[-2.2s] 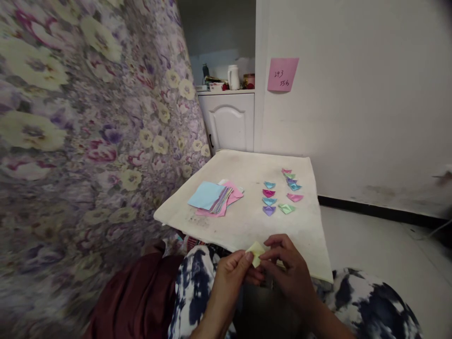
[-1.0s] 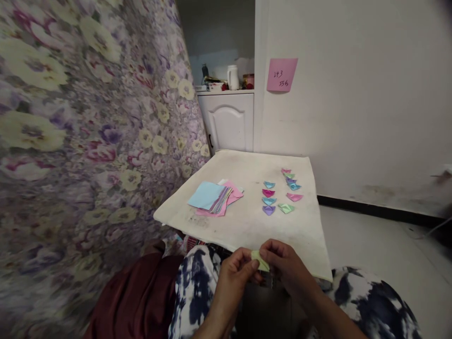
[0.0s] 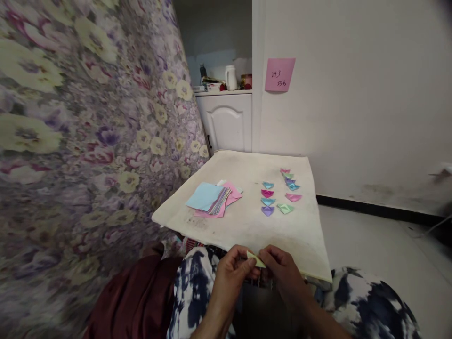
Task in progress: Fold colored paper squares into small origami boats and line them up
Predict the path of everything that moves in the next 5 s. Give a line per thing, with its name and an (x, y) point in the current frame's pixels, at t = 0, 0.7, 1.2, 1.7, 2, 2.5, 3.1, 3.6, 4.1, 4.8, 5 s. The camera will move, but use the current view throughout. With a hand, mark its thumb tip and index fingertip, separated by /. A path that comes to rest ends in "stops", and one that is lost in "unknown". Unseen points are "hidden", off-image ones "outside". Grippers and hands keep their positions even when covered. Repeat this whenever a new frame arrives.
left hand: (257, 258)/(253, 259) (251, 251)/(250, 263) (254, 258)/(257, 257) (252, 257)/(252, 255) (252, 258)/(252, 248) (250, 260)/(257, 261) (246, 262)/(253, 267) (255, 260)/(258, 262) (258, 259)/(258, 267) (254, 261)/(255, 258) (253, 262)/(254, 259)
right hand: (259, 253)/(262, 265) (255, 262)/(261, 271) (262, 260)/(262, 270) (260, 261)/(262, 262) (261, 259)/(264, 265) (263, 262)/(264, 268) (261, 264)/(263, 272) (262, 261)/(266, 266) (261, 260)/(265, 265) (264, 265)/(254, 257) (266, 262)/(257, 257)

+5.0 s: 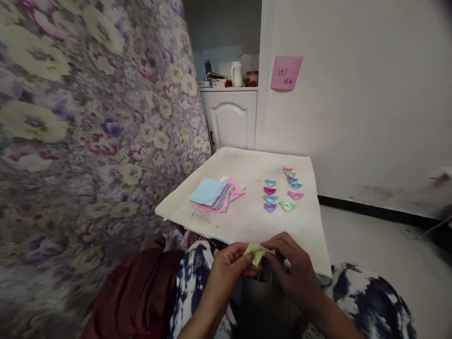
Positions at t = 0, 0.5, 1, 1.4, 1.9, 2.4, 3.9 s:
left hand: (257, 253)/(258, 251) (257, 256)/(261, 250) (256, 254)/(260, 250) (260, 257)/(260, 254) (258, 255)/(256, 253) (262, 254)/(262, 253) (267, 251)/(261, 255)
right hand: (270, 254)/(262, 249) (267, 257)/(264, 263) (268, 256)/(266, 261) (268, 255)/(269, 258) (270, 254)/(270, 249) (270, 252)/(271, 253) (271, 254)/(271, 247)

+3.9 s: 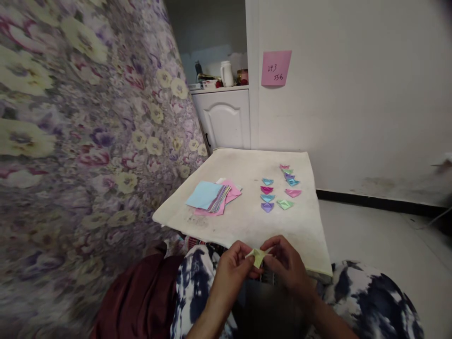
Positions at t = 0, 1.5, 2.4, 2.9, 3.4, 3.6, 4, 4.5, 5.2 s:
left hand: (260, 256)/(255, 259) (247, 255)/(251, 260) (251, 260)/(256, 260) (261, 267)/(259, 253) (259, 260)/(254, 249) (255, 258)/(253, 250) (253, 261)/(255, 256) (249, 256)/(253, 256) (251, 254)/(257, 251)
right hand: (265, 258)/(265, 251) (263, 258)/(264, 260) (261, 261)/(262, 263) (261, 255)/(264, 256) (263, 260)/(255, 246) (260, 261)/(251, 248) (258, 262)/(250, 249) (261, 261)/(251, 252) (261, 251)/(255, 253)

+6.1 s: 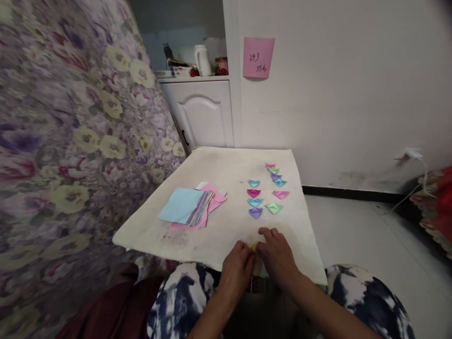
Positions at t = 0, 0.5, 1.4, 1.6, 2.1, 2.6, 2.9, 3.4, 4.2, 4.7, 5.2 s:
left hand: (252, 256)/(257, 259) (251, 249)/(254, 251) (251, 246)/(255, 246) (248, 243)/(251, 245) (249, 249)/(252, 251) (245, 253)/(251, 245) (248, 254)/(253, 249) (248, 254)/(252, 250) (250, 256)/(261, 247) (251, 258)/(263, 250) (252, 255)/(258, 252)
right hand: (260, 248)/(260, 252) (259, 246)/(262, 252) (269, 245)/(266, 243) (267, 245)/(265, 246) (265, 247)/(261, 245) (263, 252)/(256, 250) (256, 253)/(254, 250) (256, 251)/(255, 249) (262, 251)/(259, 248) (262, 249)/(258, 251) (260, 249)/(258, 251)

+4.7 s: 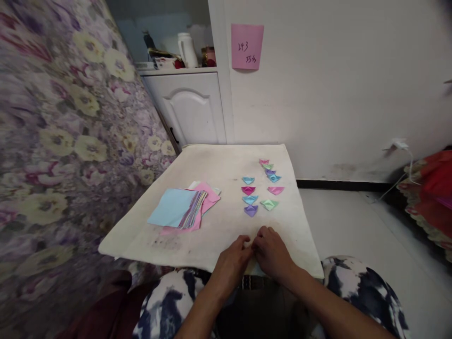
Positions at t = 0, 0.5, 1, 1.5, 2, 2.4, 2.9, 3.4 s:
yellow origami paper boat: (254, 252) (255, 251) (255, 251) (253, 251) (253, 248) (251, 246) (248, 247) (269, 220)
left hand: (247, 258)/(259, 249) (248, 255)/(254, 252) (247, 256)/(254, 255) (246, 253)/(250, 257) (247, 250)/(252, 252) (240, 250)/(250, 243) (241, 250)/(249, 245) (243, 246)/(248, 244)
right hand: (258, 248)/(255, 251) (256, 248)/(255, 251) (266, 252)/(256, 243) (264, 251)/(261, 256) (267, 249)/(259, 250) (263, 245)/(258, 240) (254, 242)/(253, 247) (273, 217)/(272, 221)

